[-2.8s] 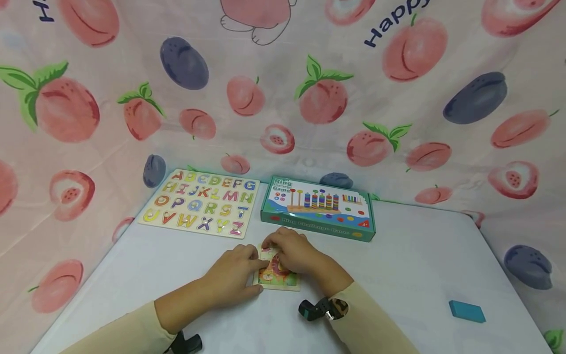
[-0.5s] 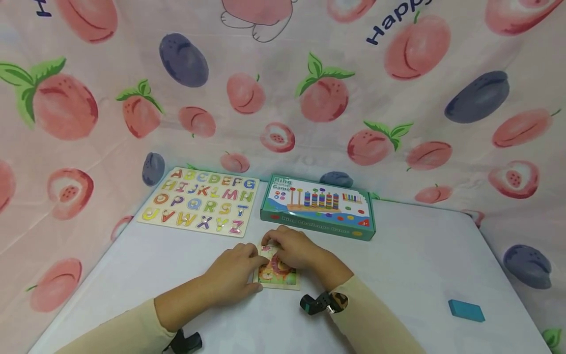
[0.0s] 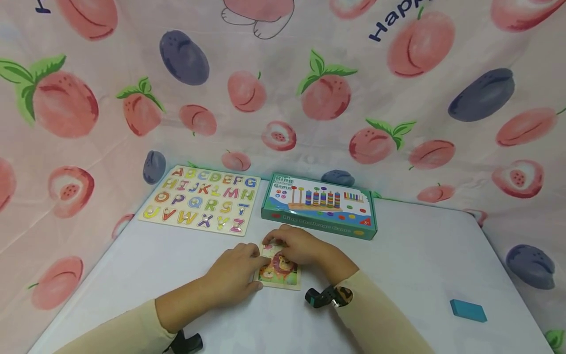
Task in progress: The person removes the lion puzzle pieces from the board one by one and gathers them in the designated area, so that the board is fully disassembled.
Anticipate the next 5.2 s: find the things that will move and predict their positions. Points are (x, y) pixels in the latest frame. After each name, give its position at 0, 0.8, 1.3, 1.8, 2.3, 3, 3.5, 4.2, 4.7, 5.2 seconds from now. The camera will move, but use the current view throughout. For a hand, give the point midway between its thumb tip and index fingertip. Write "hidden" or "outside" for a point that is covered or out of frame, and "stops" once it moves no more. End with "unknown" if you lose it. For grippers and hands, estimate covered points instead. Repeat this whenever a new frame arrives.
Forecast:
cream puzzle piece with pink mark: (267, 250) (267, 250) (267, 250) (267, 250) (267, 250) (267, 250) (269, 248) (268, 247) (281, 241) (312, 254)
left hand: (268, 274) (268, 273) (268, 273) (268, 272) (268, 274) (266, 264) (268, 253) stops
right hand: (274, 247) (274, 248) (275, 247) (275, 248) (276, 248) (276, 247) (275, 247) (268, 245) (281, 240) (310, 248)

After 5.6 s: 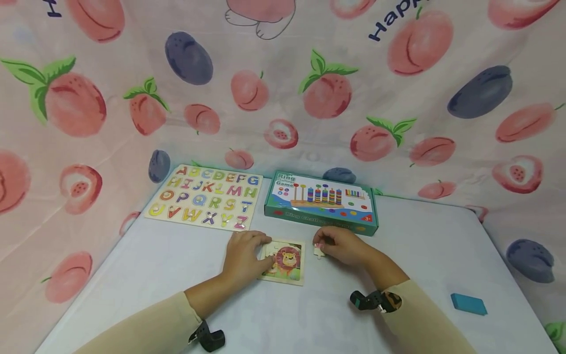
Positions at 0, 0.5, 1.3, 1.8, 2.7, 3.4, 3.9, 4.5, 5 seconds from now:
right hand: (319, 245) (320, 245) (305, 241) (283, 247) (283, 248) (283, 247) (283, 247) (281, 245) (290, 240)

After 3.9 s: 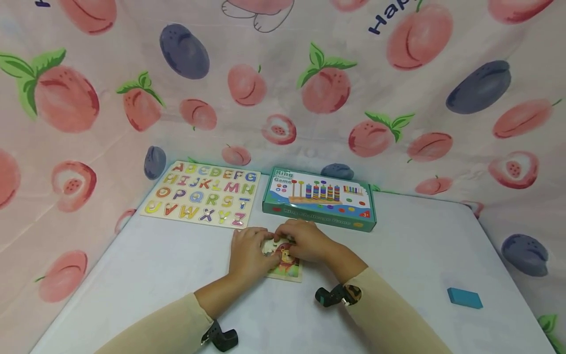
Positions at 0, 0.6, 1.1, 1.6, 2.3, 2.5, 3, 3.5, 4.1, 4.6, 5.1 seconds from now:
puzzle piece with red lion mane: (284, 243) (283, 243) (290, 236) (313, 240) (336, 245) (338, 247) stops
right hand: (282, 244) (280, 242) (288, 237) (311, 240) (335, 246) (337, 247) (335, 248) (337, 241) (316, 235) (293, 247) (292, 246)

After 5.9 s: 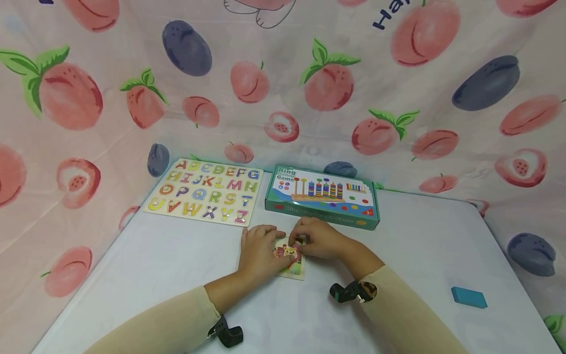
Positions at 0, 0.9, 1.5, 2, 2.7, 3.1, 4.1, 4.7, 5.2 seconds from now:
puzzle piece with dark corner: (298, 243) (297, 240) (309, 236) (335, 239) (359, 251) stops
left hand: (292, 246) (291, 246) (291, 246) (291, 246) (291, 246) (291, 245) (288, 245) (275, 250) (275, 252)
right hand: (295, 247) (294, 241) (309, 237) (335, 239) (358, 249) (358, 249) (356, 238) (315, 239) (278, 245)

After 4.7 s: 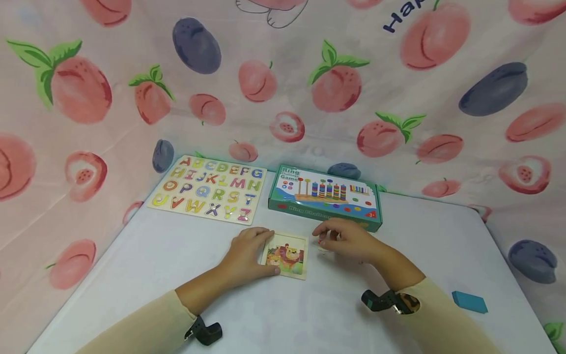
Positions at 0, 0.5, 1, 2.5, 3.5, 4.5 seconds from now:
puzzle piece with lion cub ears: (273, 253) (273, 253) (273, 253) (275, 250) (276, 248) (300, 242)
right hand: (318, 239) (281, 244) (278, 246) (279, 247) (274, 246) (301, 237)

